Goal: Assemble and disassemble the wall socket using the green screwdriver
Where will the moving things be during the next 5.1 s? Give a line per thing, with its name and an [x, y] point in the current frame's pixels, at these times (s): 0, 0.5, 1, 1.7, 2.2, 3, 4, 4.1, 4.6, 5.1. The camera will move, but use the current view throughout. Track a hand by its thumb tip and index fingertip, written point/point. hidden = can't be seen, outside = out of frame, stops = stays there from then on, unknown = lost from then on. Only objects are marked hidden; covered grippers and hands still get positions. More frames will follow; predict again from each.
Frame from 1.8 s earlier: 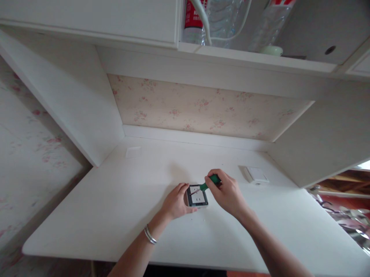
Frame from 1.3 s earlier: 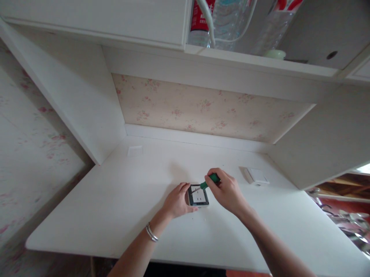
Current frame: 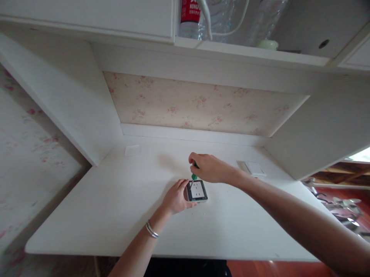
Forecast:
green screwdriver: [195, 175] [193, 175] [192, 173] [192, 174] [193, 172] [213, 173] [215, 177] [215, 174] [212, 176] [212, 177]
right hand: [193, 165]/[191, 165] [190, 167]/[189, 165] [188, 171]/[186, 165] [188, 168]/[189, 166] [193, 170]/[188, 166] [220, 168]/[216, 168] [217, 174]/[212, 170] [213, 173]/[209, 168] [213, 174]/[209, 175] [209, 167]/[210, 169]

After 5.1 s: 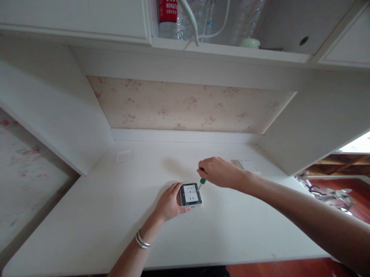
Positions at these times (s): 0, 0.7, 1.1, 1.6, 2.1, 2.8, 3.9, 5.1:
green screwdriver: [203, 180] [203, 179] [205, 176] [204, 180] [188, 166] [178, 157] [213, 180] [209, 178]
right hand: [200, 171]/[201, 172] [201, 170]/[204, 174] [201, 175]/[197, 169] [206, 179]/[199, 179] [204, 175]/[201, 165] [176, 161]/[180, 158] [214, 171]/[219, 171] [206, 171]/[214, 171]

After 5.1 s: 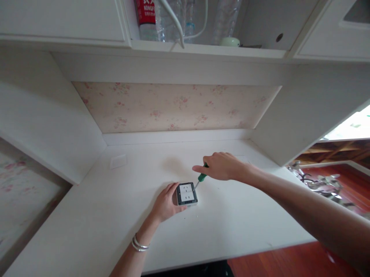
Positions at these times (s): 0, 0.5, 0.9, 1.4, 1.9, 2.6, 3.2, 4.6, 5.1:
right hand: [198, 169]/[207, 169] [198, 169]/[204, 166] [197, 170]/[197, 170] [197, 174]/[195, 168] [198, 168]/[197, 166] [201, 171]/[195, 167] [200, 170]/[198, 167] [200, 172]/[193, 168] [200, 172]/[196, 170]

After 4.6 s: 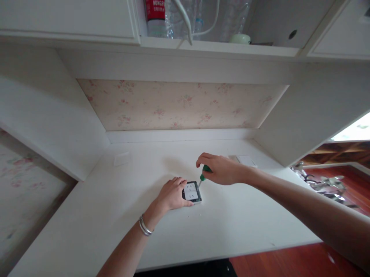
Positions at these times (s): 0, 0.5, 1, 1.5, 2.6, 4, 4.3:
green screwdriver: [203, 176] [203, 176] [203, 176] [203, 177] [202, 177] [220, 175] [219, 178]
left hand: [193, 207]/[190, 183] [193, 206]/[189, 183] [194, 206]/[189, 183] [193, 206]/[189, 181] [193, 208]/[191, 182] [187, 200]/[186, 183] [185, 198]/[184, 181]
right hand: [205, 171]/[199, 168] [205, 172]/[201, 169] [206, 175]/[200, 169] [207, 174]/[199, 169] [204, 174]/[199, 171] [230, 179]/[227, 172] [227, 180]/[228, 176]

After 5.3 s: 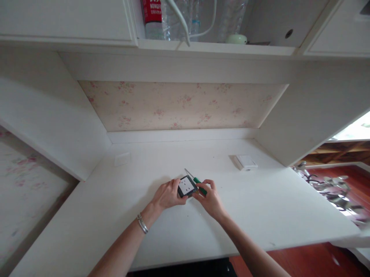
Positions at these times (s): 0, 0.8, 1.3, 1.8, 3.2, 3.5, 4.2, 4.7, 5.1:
green screwdriver: [198, 183] [196, 180] [194, 179] [187, 179] [187, 176] [191, 175] [226, 168] [199, 173] [202, 172]
right hand: [194, 194]/[195, 187] [200, 175]/[204, 169] [196, 174]/[198, 168] [189, 177]/[187, 169] [190, 177]/[186, 171] [198, 175]/[192, 169] [227, 173]/[233, 170] [201, 177]/[200, 174] [199, 175]/[199, 175]

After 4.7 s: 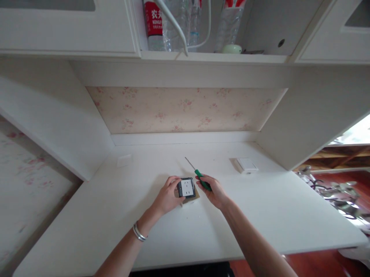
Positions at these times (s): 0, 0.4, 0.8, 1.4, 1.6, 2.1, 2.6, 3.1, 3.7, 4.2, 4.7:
green screwdriver: [199, 175] [202, 174] [205, 175] [197, 175] [196, 176] [196, 177] [195, 178] [195, 178] [195, 179] [196, 177] [193, 179]
white socket panel with dark frame: [187, 188] [187, 189] [184, 185] [178, 180] [177, 181] [177, 183] stops
left hand: [183, 197]/[184, 181] [183, 191]/[179, 179] [179, 186]/[177, 177] [172, 183]/[173, 175] [170, 183]/[172, 179] [170, 185]/[172, 181] [172, 185]/[173, 183] [171, 183]/[172, 182] [170, 183]/[172, 181] [172, 183]/[173, 182] [178, 184]/[182, 180]
right hand: [201, 178]/[200, 176] [199, 176]/[199, 176] [199, 176]/[200, 181] [186, 180]/[192, 181] [185, 180]/[191, 181] [185, 180]/[191, 182] [184, 182]/[191, 183] [184, 183]/[191, 184] [184, 183]/[190, 183] [184, 182]/[191, 183] [183, 185]/[187, 187]

